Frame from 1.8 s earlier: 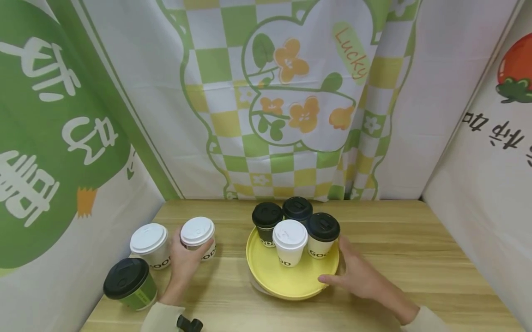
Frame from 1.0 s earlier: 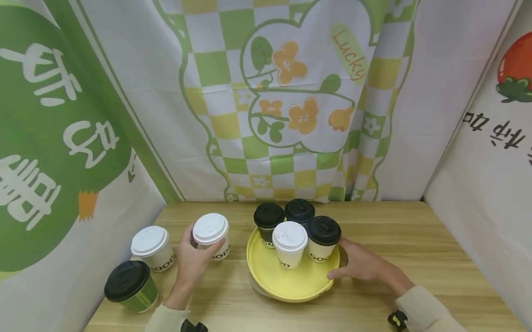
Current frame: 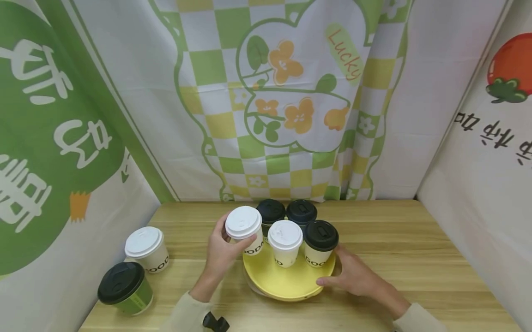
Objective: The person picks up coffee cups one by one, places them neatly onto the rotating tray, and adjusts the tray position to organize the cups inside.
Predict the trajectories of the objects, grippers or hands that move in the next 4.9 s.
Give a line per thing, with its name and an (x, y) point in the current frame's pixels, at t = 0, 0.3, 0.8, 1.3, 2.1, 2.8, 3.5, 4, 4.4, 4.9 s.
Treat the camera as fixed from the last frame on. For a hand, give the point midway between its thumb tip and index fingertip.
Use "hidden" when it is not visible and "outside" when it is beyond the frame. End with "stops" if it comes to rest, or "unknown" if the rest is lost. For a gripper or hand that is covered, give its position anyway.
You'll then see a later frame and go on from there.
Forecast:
white paper cup with white lid: (246, 230) (249, 231) (253, 237) (254, 239) (262, 222) stops
green paper cup with black lid: (126, 289) (126, 289) (126, 289) (126, 289) (126, 289) (126, 289) (126, 289) (128, 288) (130, 289) (152, 284)
left hand: (237, 222) (241, 222) (245, 228) (246, 231) (227, 234) (145, 240) (111, 271) (122, 272) (126, 275) (152, 267)

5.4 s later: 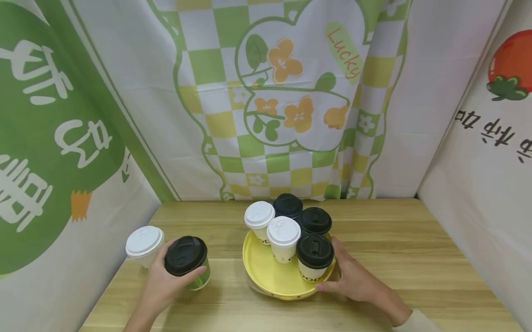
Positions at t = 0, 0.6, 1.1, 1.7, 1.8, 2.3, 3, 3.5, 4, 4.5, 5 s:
green paper cup with black lid: (189, 262) (233, 238) (246, 236) (253, 247) (253, 247) (253, 247) (255, 227) stops
left hand: (189, 249) (231, 228) (243, 226) (250, 236) (251, 236) (242, 235) (175, 238) (120, 250) (135, 248) (141, 247) (147, 243)
right hand: (313, 255) (314, 256) (314, 255) (314, 256) (314, 256) (312, 256) (323, 265) (324, 247) (316, 245) (314, 250) (313, 252)

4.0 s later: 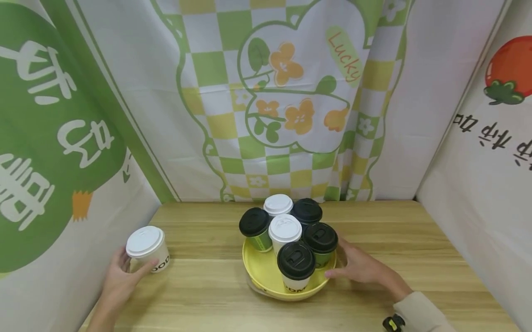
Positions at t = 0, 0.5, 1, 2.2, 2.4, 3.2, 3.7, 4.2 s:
white paper cup with white lid: (149, 248) (149, 248) (151, 247) (199, 237) (211, 237) (248, 246) (256, 251) (258, 254)
left hand: (136, 248) (141, 247) (147, 244) (195, 232) (206, 233) (240, 240) (249, 245) (253, 248)

